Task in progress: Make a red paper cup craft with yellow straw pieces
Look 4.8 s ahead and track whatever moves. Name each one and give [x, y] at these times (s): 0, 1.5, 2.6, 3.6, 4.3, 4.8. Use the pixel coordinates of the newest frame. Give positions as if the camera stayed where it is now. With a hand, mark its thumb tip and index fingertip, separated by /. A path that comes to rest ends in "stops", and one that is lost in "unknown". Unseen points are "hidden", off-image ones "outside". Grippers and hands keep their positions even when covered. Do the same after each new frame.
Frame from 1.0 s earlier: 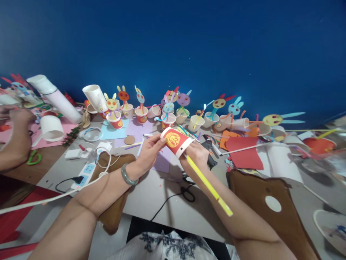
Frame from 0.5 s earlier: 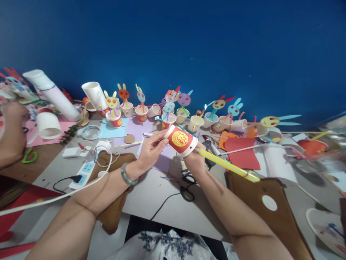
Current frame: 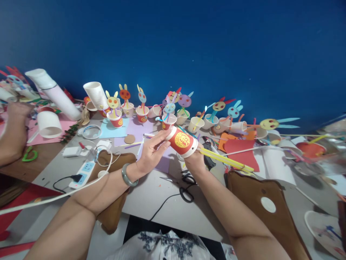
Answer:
red paper cup: [183, 142] [186, 148] [187, 149] [186, 147] [174, 142] [172, 141]
yellow straw bundle with cardboard disc: [221, 159] [203, 143] [205, 143] [213, 145] [209, 186] [238, 201]
left hand: [170, 144]/[173, 130] [172, 153]/[178, 143] [172, 154]/[176, 147] [174, 154]/[175, 138] [168, 135]/[165, 137] [163, 131]/[164, 133]
right hand: [175, 146]/[179, 135] [180, 140]/[169, 135] [179, 143]/[171, 137] [179, 142]/[172, 133] [172, 149]/[168, 151] [175, 151]/[171, 148]

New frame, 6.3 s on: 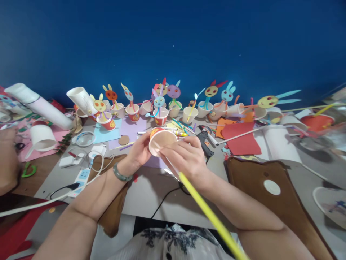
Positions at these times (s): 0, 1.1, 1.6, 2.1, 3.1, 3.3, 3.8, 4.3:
red paper cup: [162, 141] [153, 130] [156, 132] [157, 130] [162, 133] [163, 136] stops
purple thread snips: hidden [187, 165] [187, 165] [187, 165] [195, 166] [195, 163] [166, 144] [164, 139]
left hand: [154, 130]/[158, 134] [144, 125]/[145, 125] [143, 126]/[149, 126] [144, 126]/[147, 128] [148, 127]/[152, 127] [150, 128]/[153, 128] stops
right hand: [165, 152]/[163, 156] [202, 129]/[205, 128] [181, 148]/[179, 144] [188, 176]/[194, 177] [206, 169]/[202, 168] [210, 173]/[197, 167] [171, 151]/[168, 144] [170, 147]/[169, 143]

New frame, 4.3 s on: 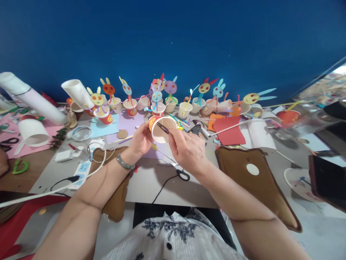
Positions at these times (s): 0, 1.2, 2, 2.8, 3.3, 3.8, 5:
red paper cup: [162, 129] [161, 126] [157, 125] [158, 126] [157, 125] [157, 123] [160, 120]
purple thread snips: [164, 129] [162, 128] [162, 132] [161, 132] [160, 131] [162, 132] [202, 154]
left hand: [150, 120]/[154, 121] [149, 118]/[154, 119] [146, 116]/[151, 117] [147, 116]/[151, 118] [147, 116]/[150, 119] [148, 116]/[149, 122] [145, 115]/[148, 116]
right hand: [172, 135]/[169, 133] [172, 135]/[169, 133] [171, 141]/[170, 141] [159, 134]/[161, 135] [161, 136]/[160, 136] [159, 132]/[159, 134] [199, 155]/[200, 152]

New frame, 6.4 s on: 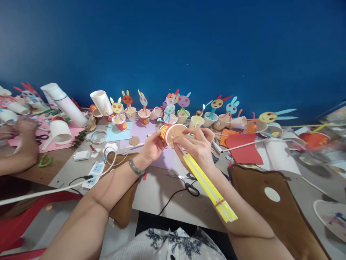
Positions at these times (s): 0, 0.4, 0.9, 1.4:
yellow straw bundle with cardboard disc: [205, 184] [194, 186] [180, 189] [178, 190]

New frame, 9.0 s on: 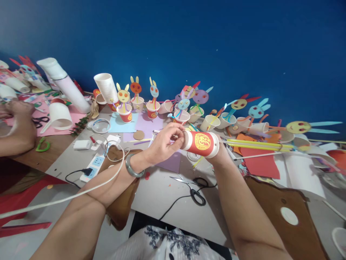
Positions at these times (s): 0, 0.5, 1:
yellow straw bundle with cardboard disc: [251, 144] [243, 143] [235, 141]
left hand: [185, 139]/[180, 141] [185, 131]/[182, 137] [194, 154]/[192, 135]

